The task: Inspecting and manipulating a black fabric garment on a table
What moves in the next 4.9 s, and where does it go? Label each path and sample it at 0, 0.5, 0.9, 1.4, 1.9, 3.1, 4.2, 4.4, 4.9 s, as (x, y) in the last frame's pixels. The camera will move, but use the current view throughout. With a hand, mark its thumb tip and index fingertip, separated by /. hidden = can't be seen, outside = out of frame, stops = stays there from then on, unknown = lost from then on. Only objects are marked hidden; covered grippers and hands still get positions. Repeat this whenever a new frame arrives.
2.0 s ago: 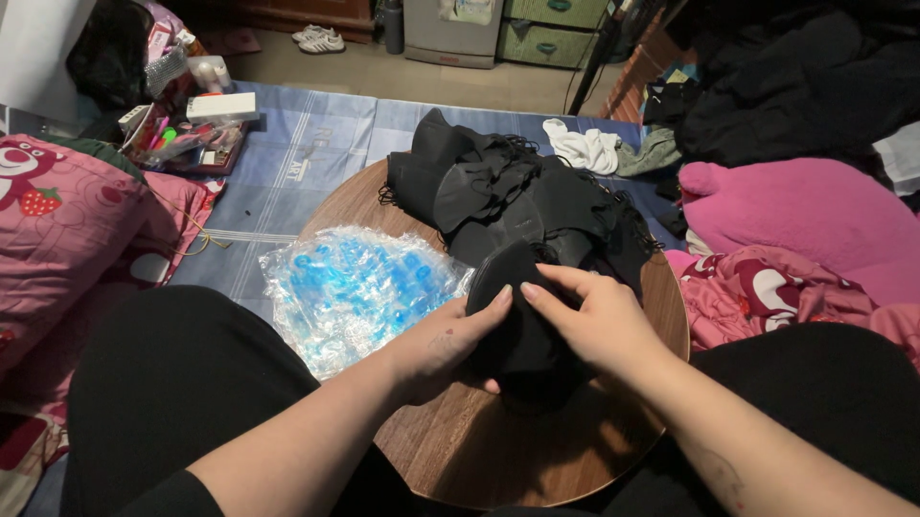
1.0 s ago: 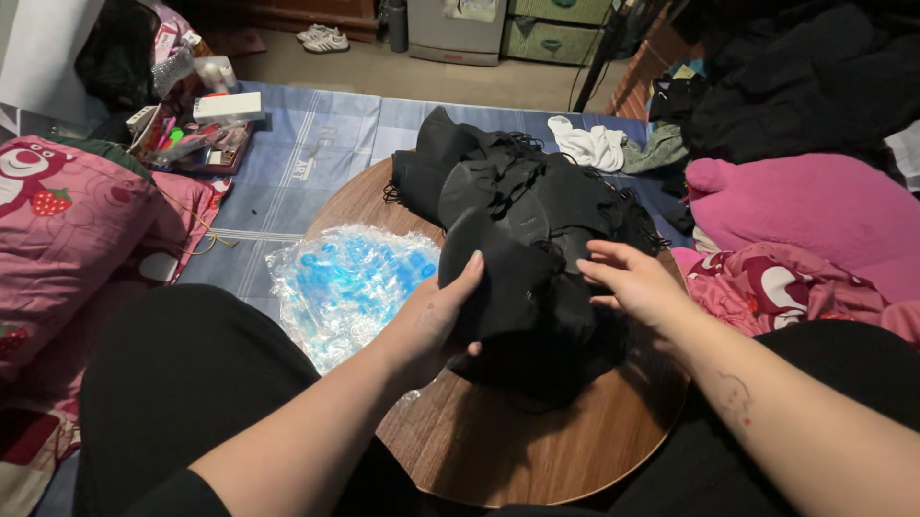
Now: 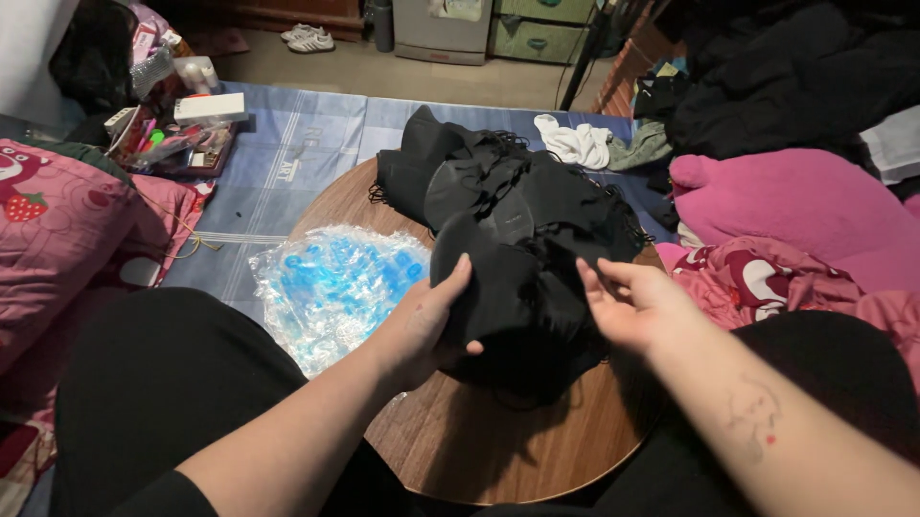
small bunch of black face masks: (492, 284) (484, 268) (491, 278) (518, 322) (510, 318) (519, 312) (544, 308) stops
pack of clear bags with blue print: (342, 294) (342, 294) (342, 294) (342, 294) (342, 294) (342, 294) (378, 300) stops
left hand: (479, 249)/(484, 283) (446, 247)/(482, 279) (462, 257)/(480, 284) (509, 278)/(517, 317) (511, 293)/(509, 338) (511, 280)/(501, 321) (384, 311)/(343, 305) (379, 312)/(344, 304) (346, 312)/(343, 302)
right hand: (604, 263)/(604, 274) (506, 304)/(510, 312) (493, 320)/(485, 329) (526, 283)/(533, 266) (530, 290)/(535, 262) (563, 326)/(561, 315) (573, 282)/(572, 296) stops

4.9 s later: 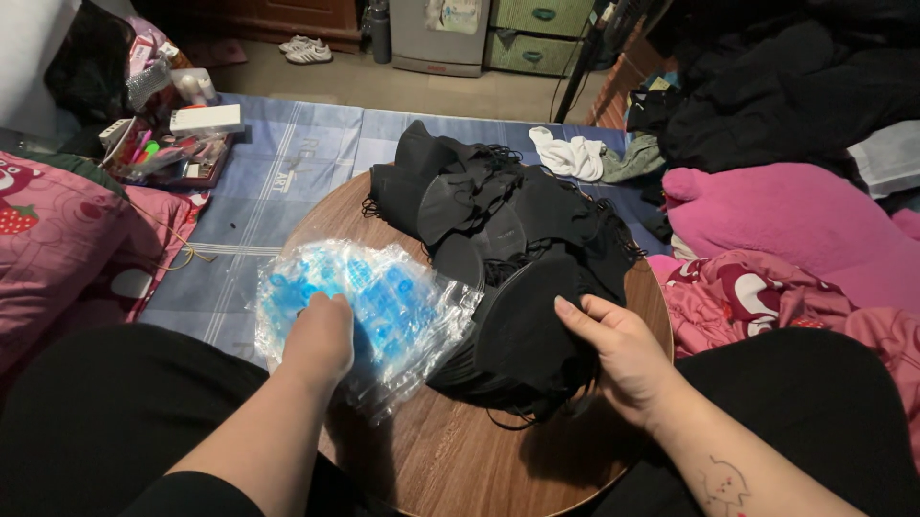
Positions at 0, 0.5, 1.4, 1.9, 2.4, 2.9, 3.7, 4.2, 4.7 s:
small bunch of black face masks: (532, 327) (535, 327) (479, 406) (528, 327) (510, 350) (512, 346) (505, 358) (507, 360) (508, 366)
clear plastic bag: hidden (289, 291) (497, 283) (524, 269) (515, 263) (508, 276) (492, 277) (466, 288) (489, 299)
pack of clear bags with blue print: (365, 319) (332, 314) stops
left hand: (335, 327)/(333, 317) (297, 320)/(301, 316) (464, 268)/(508, 285) (465, 263)/(451, 273) (460, 299)/(465, 258) (453, 289)/(454, 264) (436, 271)/(435, 285) (361, 261)/(383, 271) (459, 293)/(428, 273)
right hand: (561, 299)/(558, 315) (566, 310)/(553, 321) (496, 390)/(497, 364) (559, 290)/(567, 302) (536, 327)/(523, 320) (546, 319)/(537, 325) (533, 333)/(522, 335) (530, 337)/(524, 343) (534, 341)/(517, 336)

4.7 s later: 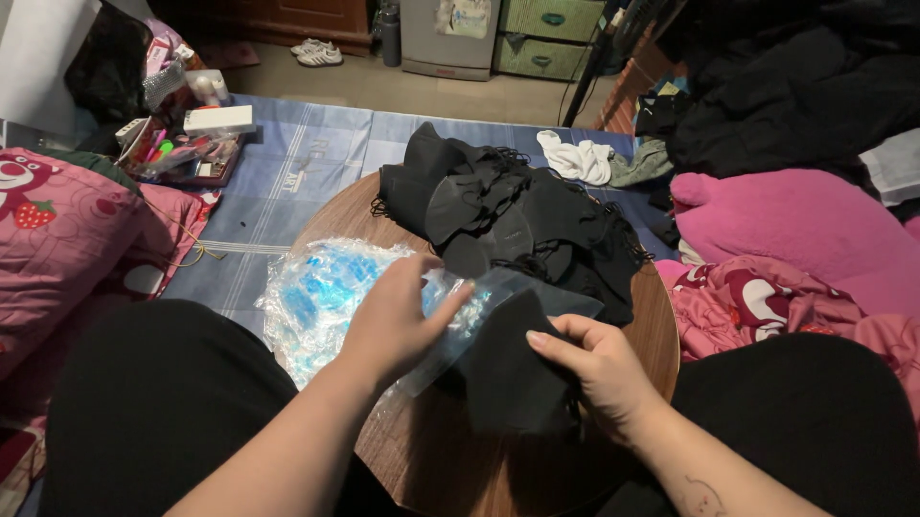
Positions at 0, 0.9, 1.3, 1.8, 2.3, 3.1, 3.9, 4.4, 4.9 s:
small bunch of black face masks: (515, 365) (512, 367) (512, 382) (492, 387) (515, 366) (517, 363) (556, 328) (510, 361) (509, 373)
clear plastic bag: (496, 299) (517, 278) (497, 285) (482, 286) (458, 296) (460, 283) (468, 252) (504, 273) (496, 276)
left hand: (467, 292)/(436, 272) (463, 275)/(452, 266) (422, 252)/(420, 258) (380, 254)/(387, 258) (438, 260)/(432, 264) (406, 243)/(414, 260) (386, 214)/(426, 223) (478, 285)/(494, 285) (496, 302)/(503, 306)
right hand: (540, 341)/(524, 336) (518, 335)/(530, 344) (513, 355)/(524, 355) (506, 367)/(518, 380) (519, 353)/(530, 352) (529, 341)/(535, 348) (572, 306)/(578, 307) (535, 370)/(523, 344) (520, 371)/(532, 355)

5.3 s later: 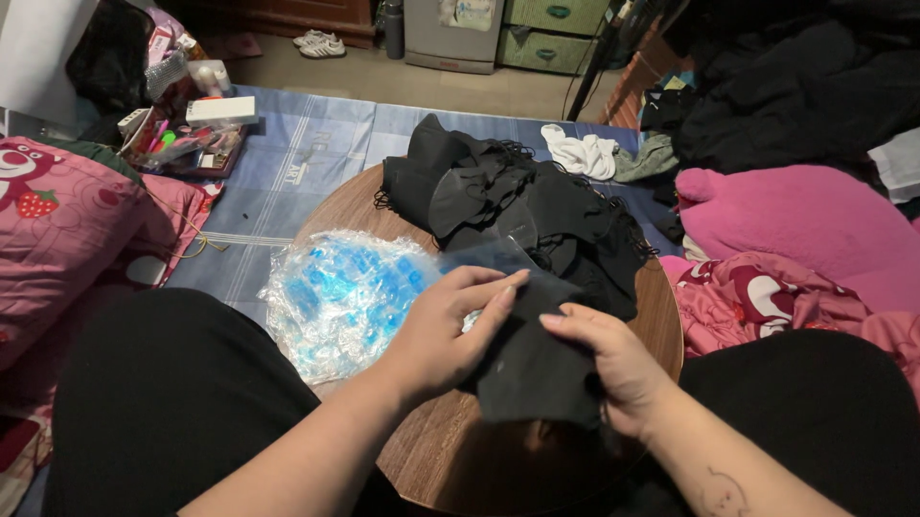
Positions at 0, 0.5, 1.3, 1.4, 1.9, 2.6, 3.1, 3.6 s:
small bunch of black face masks: (538, 356) (547, 343) (559, 356) (553, 327) (540, 299) (530, 341) (521, 270) (562, 271)
clear plastic bag: (496, 263) (504, 257) (539, 284) (542, 280) (559, 295) (549, 344) (533, 263) (560, 255)
left hand: (508, 302)/(522, 283) (516, 314)/(532, 300) (554, 337)/(570, 318) (571, 354)/(585, 337) (609, 402)/(627, 374) (504, 294)/(500, 297) (461, 250)/(465, 264) (490, 273)/(490, 279)
right hand: (554, 323)/(545, 324) (578, 289)/(543, 304) (575, 310)/(548, 299) (572, 311)/(547, 301) (585, 310)/(584, 304) (550, 338)/(554, 307) (624, 285)/(646, 246) (596, 260)/(578, 249)

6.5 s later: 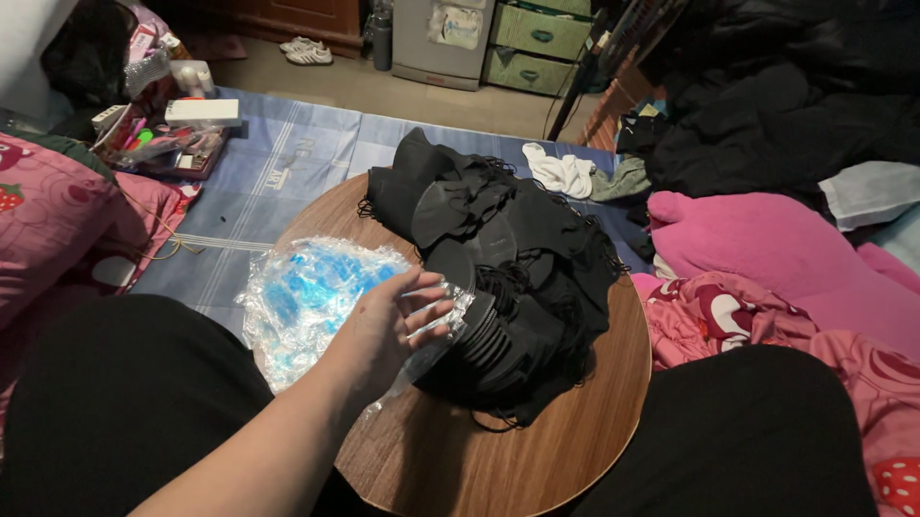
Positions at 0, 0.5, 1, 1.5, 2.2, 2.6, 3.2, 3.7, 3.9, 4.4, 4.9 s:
pack of clear bags with blue print: (323, 304) (323, 304) (323, 304) (340, 308) (344, 308) (343, 304) (335, 297) stops
thick stack of black face masks: (496, 352) (496, 352) (496, 352) (486, 345) (536, 289) (516, 321) stops
left hand: (417, 264)/(436, 278) (422, 263)/(440, 277) (408, 264)/(431, 276) (404, 309)/(416, 326) (419, 331)/(424, 348) (430, 336)/(441, 351) (444, 334)/(444, 346) (461, 310)/(453, 322) (462, 307)/(452, 319) (456, 303)/(445, 313) (446, 292)/(440, 300)

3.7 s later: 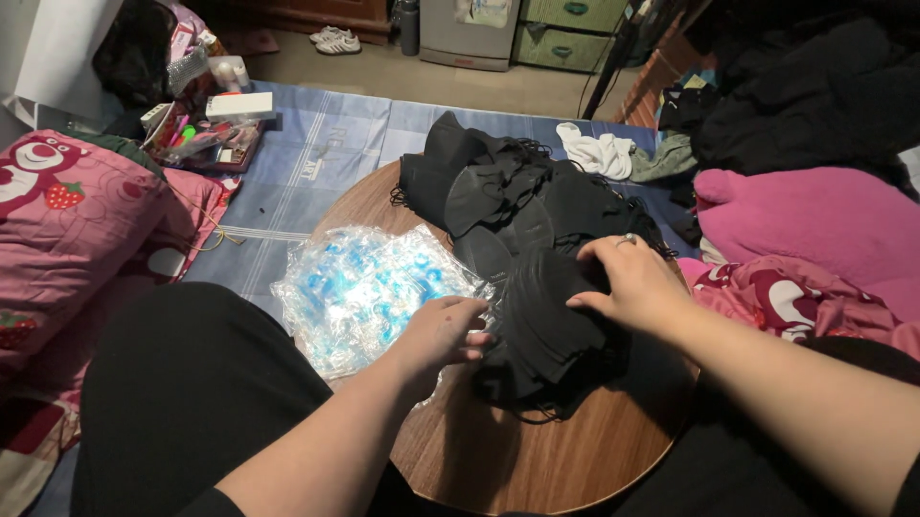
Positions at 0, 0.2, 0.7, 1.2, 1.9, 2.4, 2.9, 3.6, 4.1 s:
few black face masks: hidden hidden hidden (573, 260) (523, 330) (467, 288) (455, 281) (462, 285) (484, 290)
left hand: (493, 299)/(484, 311) (494, 296)/(483, 308) (487, 292)/(476, 302) (477, 280)/(471, 288) (518, 282)/(523, 309) (460, 249)/(468, 274) (445, 250)/(454, 270) (456, 251)/(460, 272) (497, 264)/(505, 289)
right hand: (579, 304)/(582, 257) (577, 302)/(577, 251) (580, 291)/(593, 267) (587, 236)/(608, 216) (525, 289)/(530, 281) (563, 278)/(572, 242) (567, 302)/(575, 249) (594, 260)/(603, 254) (558, 235)/(561, 235)

